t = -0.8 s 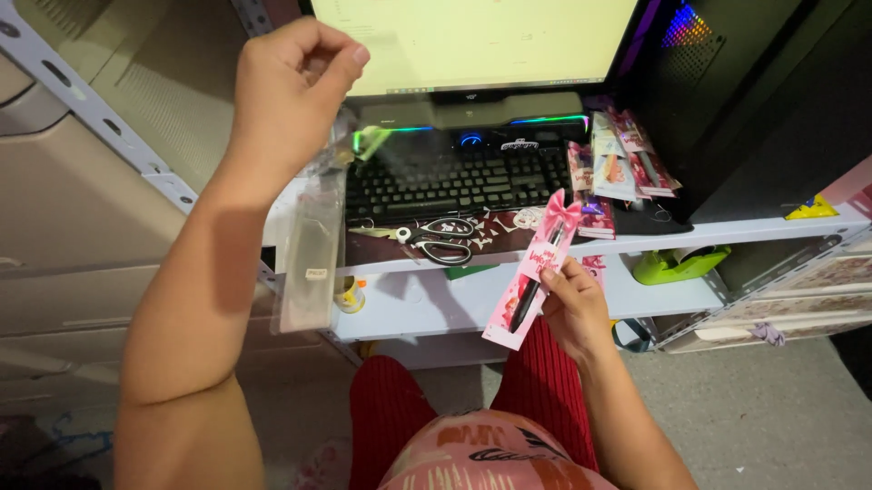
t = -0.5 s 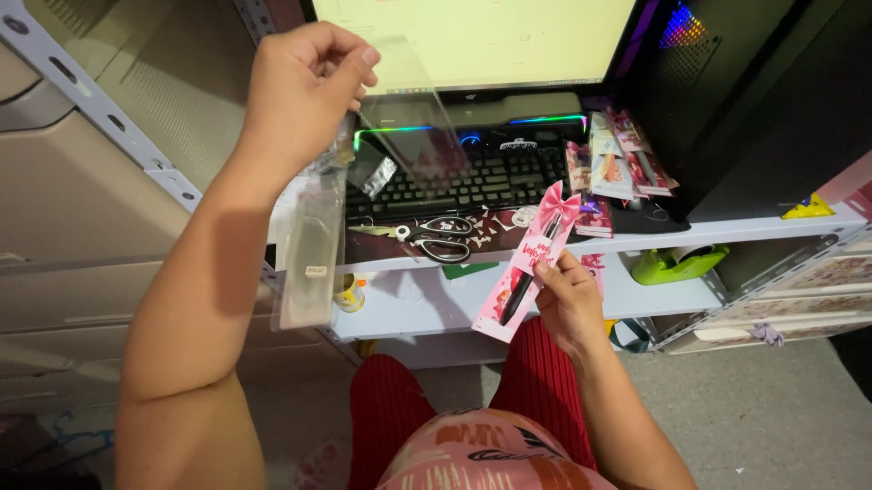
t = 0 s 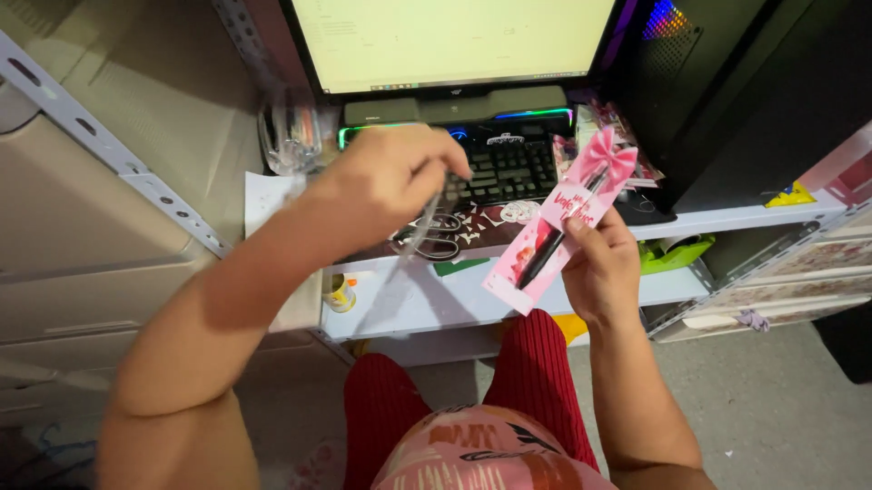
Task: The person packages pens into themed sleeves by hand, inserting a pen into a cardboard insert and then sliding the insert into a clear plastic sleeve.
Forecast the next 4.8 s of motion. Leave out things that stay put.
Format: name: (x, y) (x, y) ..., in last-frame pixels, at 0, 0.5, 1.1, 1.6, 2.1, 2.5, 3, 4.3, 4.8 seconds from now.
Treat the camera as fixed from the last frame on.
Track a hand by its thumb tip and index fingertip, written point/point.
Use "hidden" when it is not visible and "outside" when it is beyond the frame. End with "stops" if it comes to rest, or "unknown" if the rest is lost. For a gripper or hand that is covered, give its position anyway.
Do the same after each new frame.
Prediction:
pink Valentine card insert with black pen: (561, 225) (522, 246) (536, 246) (625, 186) (612, 190) (595, 197) (581, 204) (521, 289) (515, 266)
clear plastic sleeve: (413, 245) (477, 308) (497, 307) (507, 280) (502, 293) (496, 306) (523, 301) (510, 317) (506, 285)
left hand: (436, 163)/(462, 181) (464, 219)/(487, 250) (509, 252)/(504, 259) (531, 242)/(507, 243) (529, 234)/(509, 238) (532, 236)/(511, 239) (550, 242)/(529, 236) (554, 243)/(530, 228) (553, 224)/(527, 212)
right hand: (569, 224)/(570, 204) (531, 260)/(527, 232) (546, 251)/(537, 230) (639, 185)/(647, 178) (615, 192)/(626, 176) (591, 194)/(601, 172) (587, 190)/(584, 181) (544, 216)/(532, 204) (558, 205)/(549, 196)

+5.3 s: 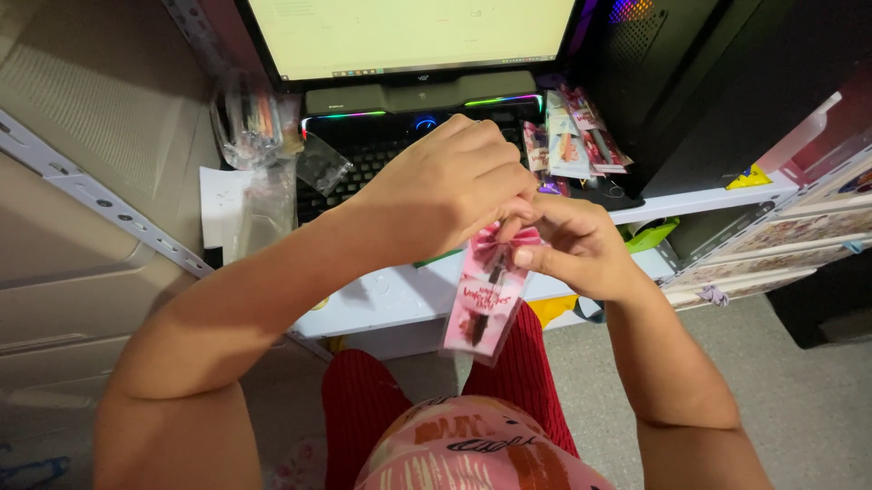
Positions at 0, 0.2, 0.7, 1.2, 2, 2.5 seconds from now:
pink Valentine card insert with black pen: (490, 283) (484, 299) (488, 286) (494, 268) (470, 255) (456, 279)
clear plastic sleeve: (490, 286) (484, 299) (488, 286) (496, 260) (467, 241) (458, 268)
left hand: (526, 194)/(516, 199) (527, 190)/(516, 196) (520, 185)/(505, 199) (497, 198)/(501, 192) (443, 214)/(449, 189) (441, 237)/(456, 222)
right hand: (512, 256)/(504, 245) (509, 262)/(497, 243) (505, 249)/(511, 257) (516, 215)/(516, 212) (474, 247)/(477, 246) (485, 242)/(487, 237)

